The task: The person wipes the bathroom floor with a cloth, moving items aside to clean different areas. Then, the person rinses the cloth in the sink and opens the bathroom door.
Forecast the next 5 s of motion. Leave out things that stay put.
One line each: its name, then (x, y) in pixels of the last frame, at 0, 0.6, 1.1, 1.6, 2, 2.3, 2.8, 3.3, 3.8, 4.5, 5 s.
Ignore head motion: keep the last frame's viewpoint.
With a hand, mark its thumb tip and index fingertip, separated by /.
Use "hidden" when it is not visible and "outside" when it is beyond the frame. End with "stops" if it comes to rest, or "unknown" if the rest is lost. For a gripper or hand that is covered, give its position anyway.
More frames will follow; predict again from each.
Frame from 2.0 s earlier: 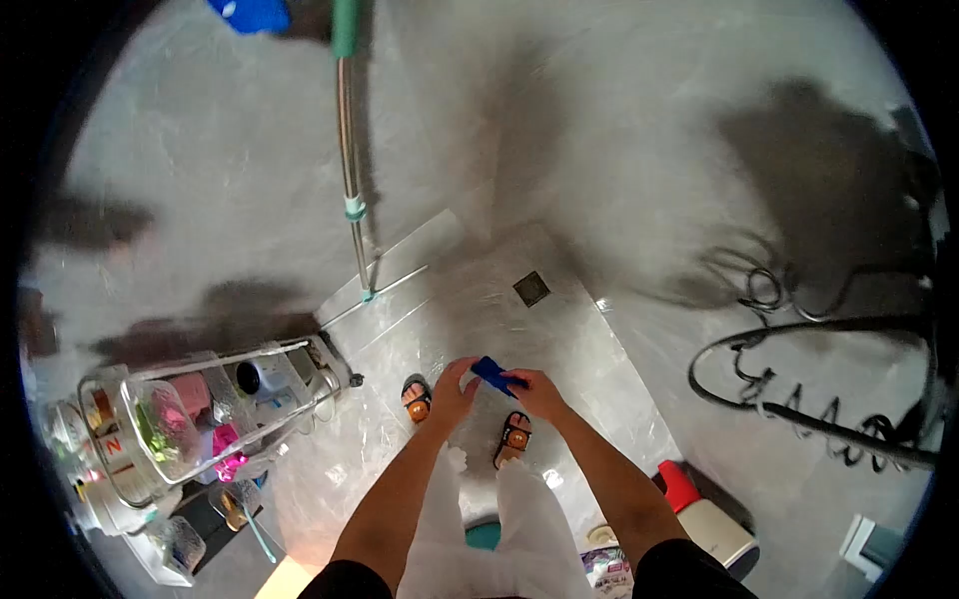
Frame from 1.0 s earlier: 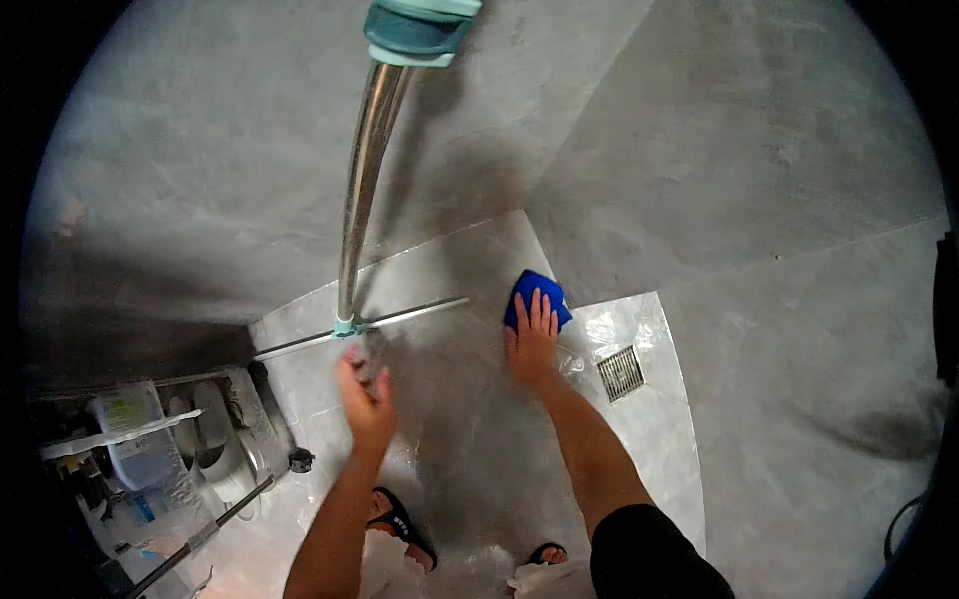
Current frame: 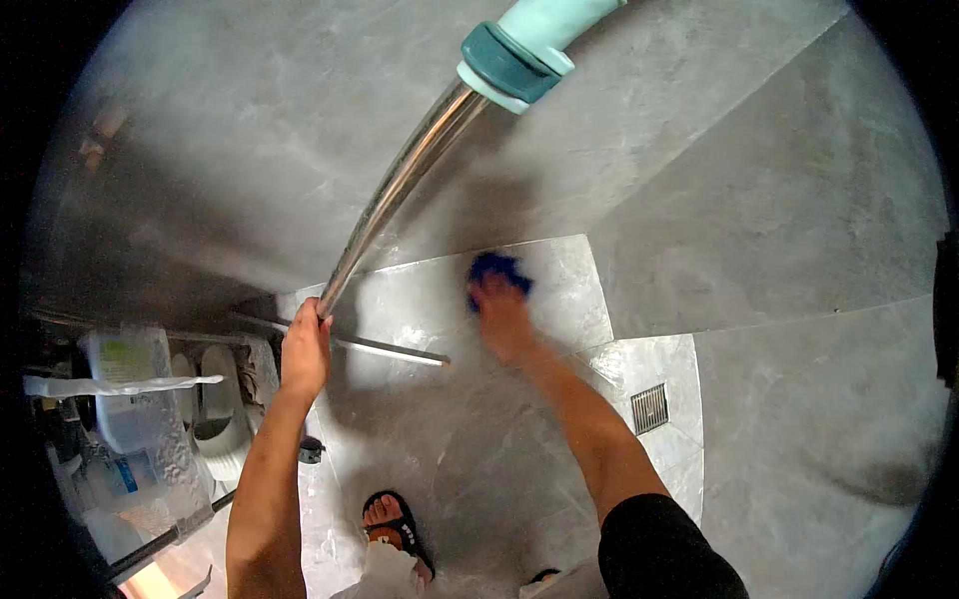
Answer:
blue cloth: (498, 279) (460, 333) (577, 345) (565, 370) (428, 422) (423, 330) (342, 360) (428, 427) (503, 429) (570, 425) (546, 465)
long-handled floor squeegee: (387, 202) (352, 194) (476, 150) (590, 181) (607, 197) stops
left hand: (326, 317)/(319, 308) (311, 324)/(300, 309) (439, 287)/(424, 283) (513, 288)/(504, 253) (373, 488)/(375, 457) (365, 509)/(355, 479) (361, 513)/(350, 485) (375, 522)/(365, 499) (390, 542)/(378, 522) (458, 517)/(454, 496) (482, 505)/(485, 482)
right hand: (483, 318)/(481, 285) (474, 365)/(454, 345) (558, 387)/(551, 358) (544, 416)/(540, 386) (450, 448)/(427, 428) (415, 370)/(405, 337) (356, 388)/(334, 364) (452, 457)/(425, 444) (512, 468)/(492, 447) (549, 461)/(552, 433) (539, 507)/(530, 483)

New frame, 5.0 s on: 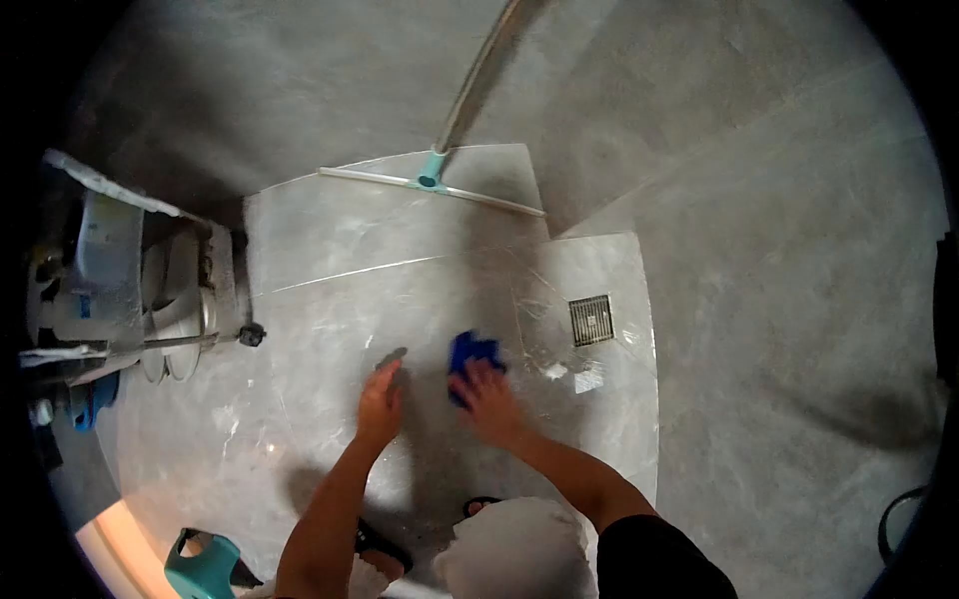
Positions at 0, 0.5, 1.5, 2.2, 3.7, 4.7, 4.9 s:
blue cloth: (474, 361) (342, 429) (264, 421) (338, 375) (338, 375) (189, 457) (179, 381)
rolling storage cart with toiletries: (120, 285) (120, 285) (120, 285) (50, 242) hidden (52, 340) (52, 340)
left hand: (399, 389)/(401, 360) (332, 474)/(318, 451) (272, 500)/(253, 483) (135, 432)/(112, 422) (95, 421)/(87, 395) (172, 475)/(160, 454) (176, 479)/(164, 459)
right hand: (465, 408)/(455, 379) (383, 454)/(351, 450) (287, 437)/(262, 431) (142, 362)/(144, 331) (204, 326)/(215, 316) (211, 477)/(190, 469) (190, 409)/(180, 381)

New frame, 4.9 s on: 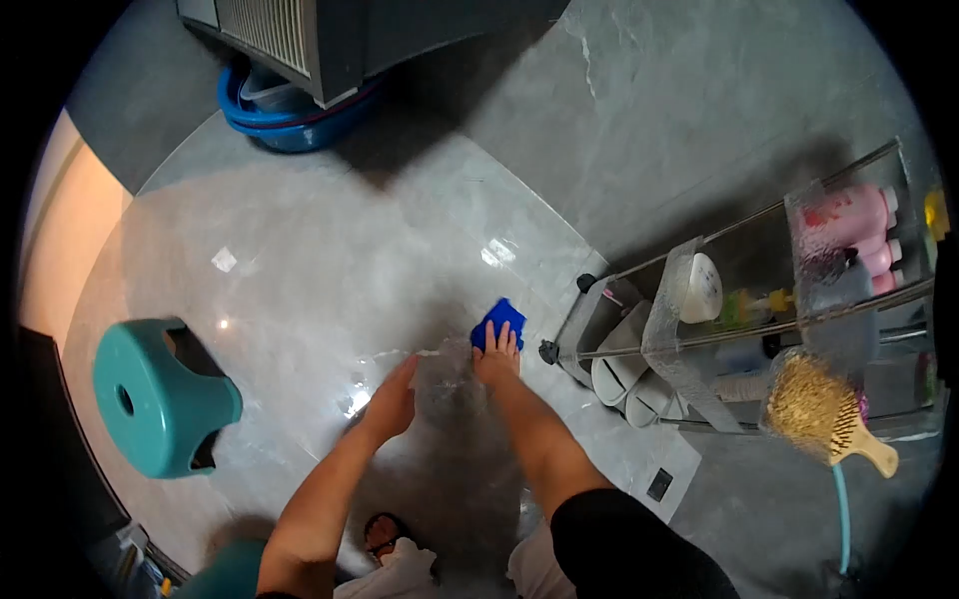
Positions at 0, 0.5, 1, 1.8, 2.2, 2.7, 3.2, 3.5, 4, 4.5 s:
blue cloth: (499, 323) (515, 303) (553, 243) (468, 163) (476, 168) (451, 162) (434, 164) (370, 219) (381, 249) (420, 247)
left hand: (409, 392)/(413, 358) (428, 329)/(434, 295) (465, 286)/(474, 254) (396, 270)/(401, 235) (385, 285)/(389, 248) (364, 283)/(367, 245) (352, 272)/(354, 234) (363, 275)/(364, 240) (354, 311)/(356, 272) (371, 314)/(376, 273)
right hand: (472, 348)/(491, 320) (491, 316)/(514, 292) (527, 250)/(549, 237) (464, 187)/(456, 167) (459, 195)/(460, 169) (438, 178)/(441, 163) (431, 185)/(426, 172) (382, 249)/(367, 234) (394, 282)/(375, 262) (428, 278)/(414, 260)

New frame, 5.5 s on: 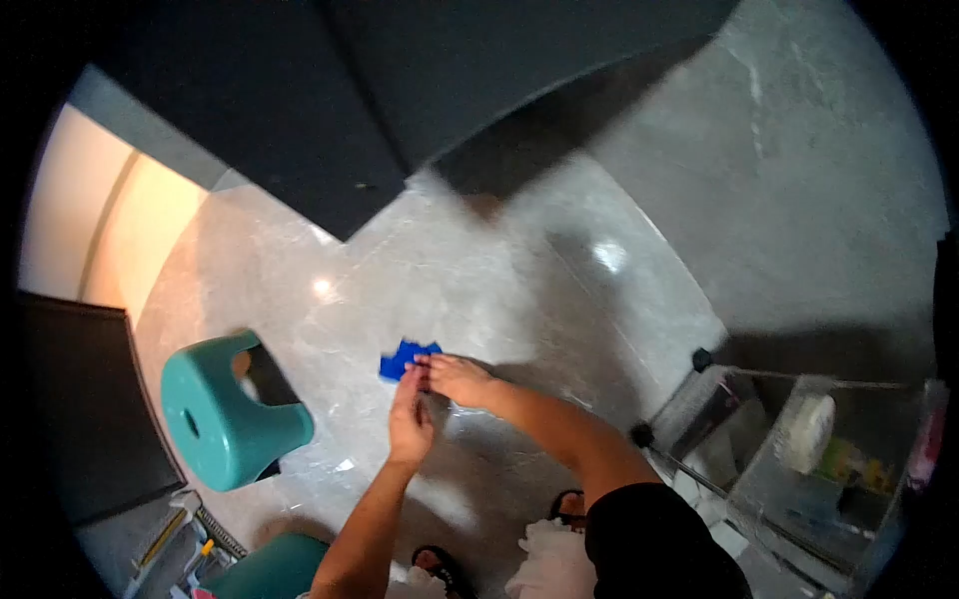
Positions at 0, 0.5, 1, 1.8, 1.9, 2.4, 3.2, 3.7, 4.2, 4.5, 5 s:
blue cloth: (408, 361) (551, 380) (595, 378) (561, 393) (546, 447) (517, 454) (445, 337) (437, 353) (403, 386) (340, 402) (484, 375)
left hand: (416, 407)/(419, 368) (469, 420)/(485, 387) (491, 440)/(511, 413) (482, 463)/(483, 440) (493, 446)/(495, 424) (482, 491)/(487, 484) (396, 505)/(398, 496) (381, 509)/(383, 501) (367, 508)/(368, 500) (359, 512)/(359, 504) (372, 508)/(376, 501)
right hand: (431, 382)/(412, 369) (564, 424)/(544, 400) (572, 416)/(574, 381) (550, 424)/(543, 398) (545, 480)/(526, 464) (518, 475)/(499, 464) (434, 366)/(419, 346) (439, 383)/(416, 364) (406, 414)/(379, 403) (344, 431)/(313, 423) (477, 399)/(454, 386)

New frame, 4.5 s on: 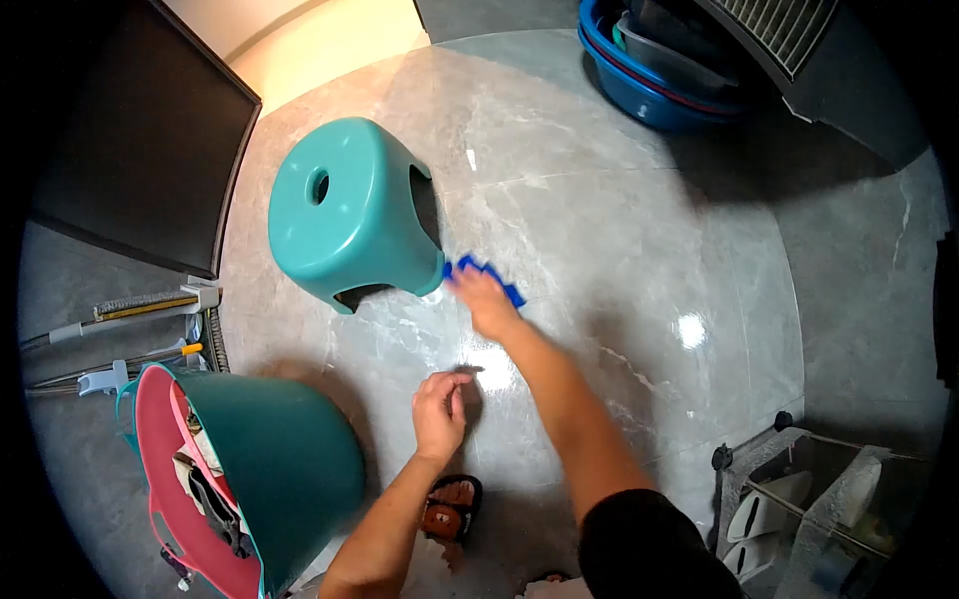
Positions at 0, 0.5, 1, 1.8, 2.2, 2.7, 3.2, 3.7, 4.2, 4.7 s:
blue cloth: (485, 279) (638, 325) (582, 334) (572, 478) (655, 407) (589, 479) stops
left hand: (457, 392)/(466, 382) (473, 395)/(484, 389) (493, 406)/(506, 398) (554, 417)/(567, 413) (590, 430)/(604, 427) (745, 485)/(764, 467) (802, 548)/(822, 488) (802, 533)/(823, 477) (804, 528)/(821, 466) (808, 527)/(833, 485)
right hand: (473, 307)/(448, 280) (638, 342)/(627, 318) (592, 367)/(575, 344) (607, 497)/(587, 493) (671, 442)/(674, 414) (708, 553)/(709, 542) outside outside outside/(755, 598) (761, 592)/(760, 593)

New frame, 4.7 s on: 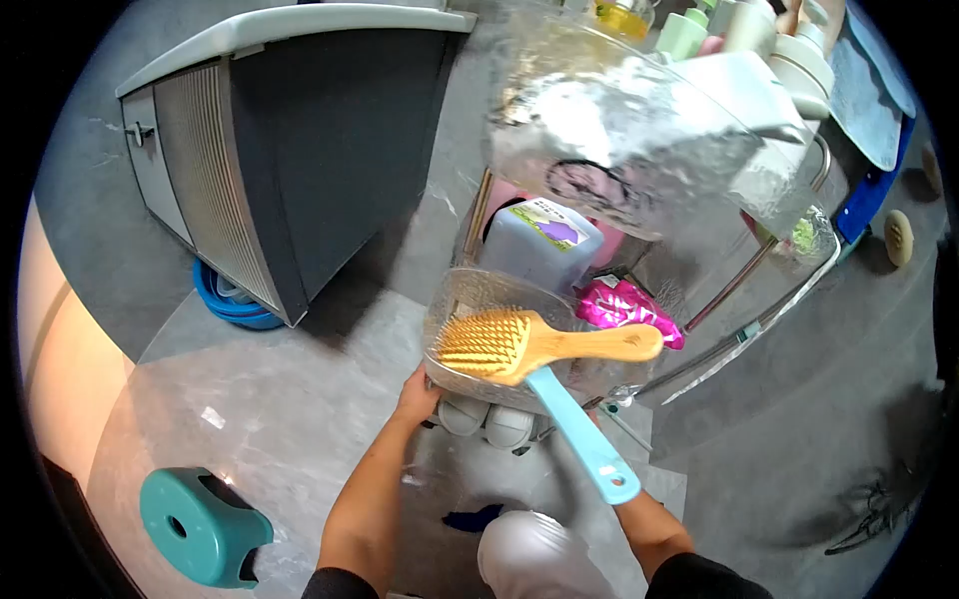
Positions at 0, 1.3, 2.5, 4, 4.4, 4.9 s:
blue cloth: (472, 518) (472, 518) (526, 557) (544, 539) (579, 519) (591, 520)
rolling storage cart with toiletries: (584, 255) (557, 291) (532, 387) stops
left hand: (446, 387)/(434, 359) (465, 436)/(452, 412) (501, 561)/(498, 548) (544, 549)/(545, 540) (567, 536)/(570, 527) (596, 525)/(599, 518)
right hand: (556, 418)/(573, 415) (556, 431)/(585, 397) (555, 562)/(542, 560) (579, 543)/(567, 539) (611, 532)/(603, 522) (629, 527)/(622, 517)

